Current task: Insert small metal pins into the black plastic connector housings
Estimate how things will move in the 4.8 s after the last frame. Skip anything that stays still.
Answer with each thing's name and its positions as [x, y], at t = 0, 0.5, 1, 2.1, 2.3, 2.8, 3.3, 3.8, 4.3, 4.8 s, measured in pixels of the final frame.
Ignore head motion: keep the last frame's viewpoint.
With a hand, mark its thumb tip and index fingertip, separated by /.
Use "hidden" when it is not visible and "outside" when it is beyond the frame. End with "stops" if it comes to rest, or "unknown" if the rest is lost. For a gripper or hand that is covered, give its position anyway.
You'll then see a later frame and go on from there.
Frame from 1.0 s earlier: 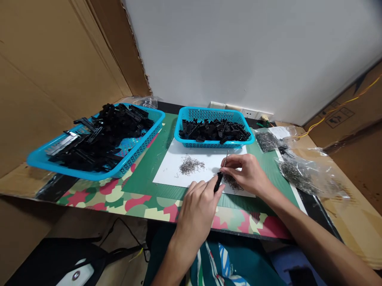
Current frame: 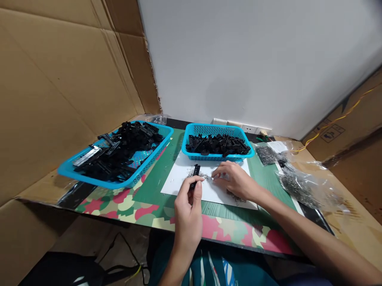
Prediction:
black plastic connector housing: [195, 177] [197, 177] [198, 177] [199, 178] [203, 179] [203, 178] [202, 179] [201, 174] [209, 177] [208, 177]
left hand: [200, 182]/[203, 181] [204, 185]/[206, 185] [204, 184]/[207, 184] [207, 185]/[209, 185] [210, 185]/[212, 186] [204, 183]/[208, 191] [205, 185]/[206, 197] [203, 184]/[200, 173] [209, 191]/[202, 169] [208, 192]/[201, 170]
right hand: [215, 180]/[213, 181] [214, 180]/[212, 186] [212, 181]/[210, 186] [213, 180]/[214, 184] [211, 181]/[214, 185] [212, 188]/[206, 188] [214, 196]/[207, 200] [217, 181]/[215, 185] [216, 187]/[211, 188] [216, 188]/[210, 189]

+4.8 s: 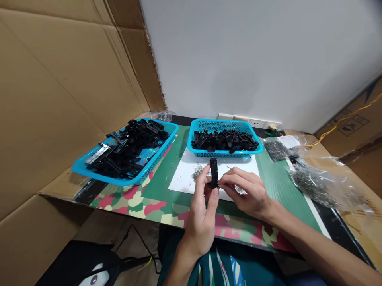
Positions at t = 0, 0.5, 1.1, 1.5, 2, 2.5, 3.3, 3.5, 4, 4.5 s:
black plastic connector housing: [214, 174] [217, 177] [218, 176] [215, 176] [218, 177] [217, 177] [220, 177] [221, 182] [220, 188] [217, 190]
thin metal pick tool: [234, 170] [234, 170] [234, 170] [234, 170] [234, 170] [234, 169] [235, 169] [235, 169] [229, 166] [222, 171]
left hand: [214, 189]/[207, 166] [211, 186]/[210, 171] [211, 188]/[208, 180] [211, 188]/[209, 179] [215, 192]/[213, 182] [211, 187]/[207, 183] [217, 186]/[218, 182] [218, 188]/[220, 184] [220, 191]/[221, 189] [219, 191]/[222, 188]
right hand: [222, 185]/[216, 186] [222, 186]/[216, 186] [222, 189]/[213, 187] [224, 190]/[218, 192] [225, 193]/[222, 198] [227, 183]/[219, 187] [234, 169]/[231, 172] [239, 171]/[240, 172] [229, 174]/[228, 171] [219, 177]/[221, 177]

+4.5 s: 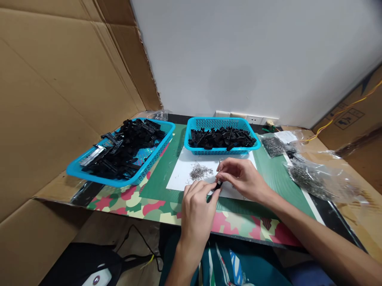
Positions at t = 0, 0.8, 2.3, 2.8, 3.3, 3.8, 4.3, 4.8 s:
black plastic connector housing: [215, 188] [207, 171] [149, 115] hidden hidden hidden hidden hidden
black plastic connector housing: hidden hidden hidden hidden hidden [113, 123] [217, 188] hidden
left hand: [217, 189]/[220, 186] [208, 177]/[206, 177] [164, 111]/[163, 113] [149, 148]/[149, 145] [149, 140]/[150, 138] [132, 118]/[124, 122] [212, 173]/[211, 177] unknown
right hand: [216, 175]/[218, 175] [231, 164]/[225, 166] [256, 155]/[251, 158] [258, 159]/[257, 163] [251, 167]/[251, 173] [238, 169]/[236, 172] [242, 171]/[242, 176] [242, 173]/[243, 176]

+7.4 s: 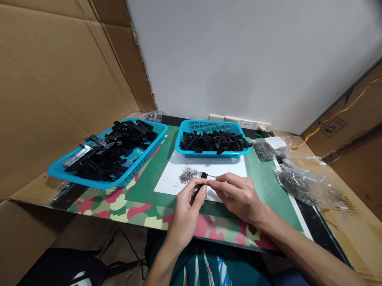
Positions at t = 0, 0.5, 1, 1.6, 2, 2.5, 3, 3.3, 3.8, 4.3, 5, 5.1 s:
black plastic connector housing: [199, 186] [199, 187] [213, 185] [214, 188] [215, 188] [215, 190] [213, 189] stops
thin metal pick tool: [213, 176] [213, 176] [213, 176] [213, 176] [213, 176] [213, 176] [213, 176] [213, 176] [213, 176] [221, 170] stops
left hand: [207, 186]/[209, 185] [205, 188]/[199, 176] [209, 190]/[213, 181] [215, 196]/[218, 187] [215, 197]/[219, 190] [215, 198]/[219, 191] [213, 198]/[217, 191] [208, 196]/[212, 192] [207, 194]/[211, 192] [207, 194]/[213, 192] stops
right hand: [217, 186]/[206, 187] [217, 178]/[216, 181] [224, 176]/[223, 180] [222, 179]/[221, 185] [221, 180]/[220, 184] [222, 180]/[221, 187] [219, 180]/[221, 188] [220, 176]/[218, 176] [224, 170]/[220, 173] [216, 171]/[219, 176] [216, 176]/[218, 182] [216, 177]/[218, 184]

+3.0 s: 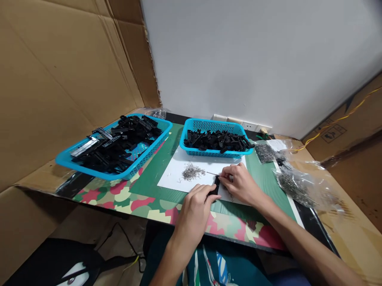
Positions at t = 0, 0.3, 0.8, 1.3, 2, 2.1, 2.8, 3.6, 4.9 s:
black plastic connector housing: [215, 186] [212, 185] [211, 184] [212, 186] [212, 187] [213, 187] [179, 173] [178, 169] [194, 174]
thin metal pick tool: [213, 174] [213, 174] [213, 174] [223, 168] [222, 169] [222, 169] [213, 172] hidden hidden
left hand: [215, 194]/[219, 188] [210, 192]/[214, 189] [209, 190]/[213, 188] [209, 190]/[215, 188] [210, 193]/[215, 187] [211, 193]/[216, 187] [180, 176]/[183, 171] [182, 176]/[185, 175] [199, 180]/[201, 181]
right hand: [222, 177]/[223, 185] [222, 173]/[220, 173] [226, 168]/[222, 170] [220, 168]/[221, 173] [218, 173]/[220, 179] [219, 174]/[221, 181] [219, 173]/[215, 173] [200, 177]/[199, 181] [201, 176]/[200, 180]

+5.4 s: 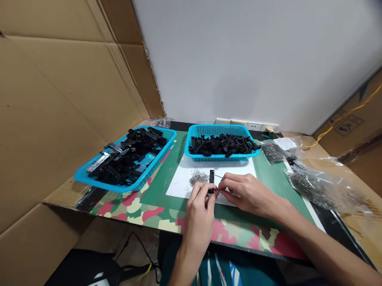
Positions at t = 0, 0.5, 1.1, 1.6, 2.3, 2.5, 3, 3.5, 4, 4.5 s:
black plastic connector housing: [211, 182] [210, 178] [212, 180] [215, 180] [214, 188] [217, 188] [221, 192] [221, 192] [213, 205] [213, 205]
left hand: [213, 191]/[220, 188] [213, 190]/[199, 171] [215, 194]/[211, 176] [216, 191]/[216, 178] [208, 185]/[217, 186] [213, 187]/[221, 189] [222, 191]/[228, 192] [218, 189]/[226, 188] [216, 189]/[213, 202] [215, 189]/[214, 202]
right hand: [222, 190]/[219, 193] [225, 187]/[219, 191] [222, 197]/[218, 196] [223, 195]/[217, 196] [223, 184]/[218, 185] [221, 181]/[220, 184] [222, 184]/[223, 190] [220, 183]/[220, 188] [217, 190]/[218, 194] [216, 190]/[217, 193]

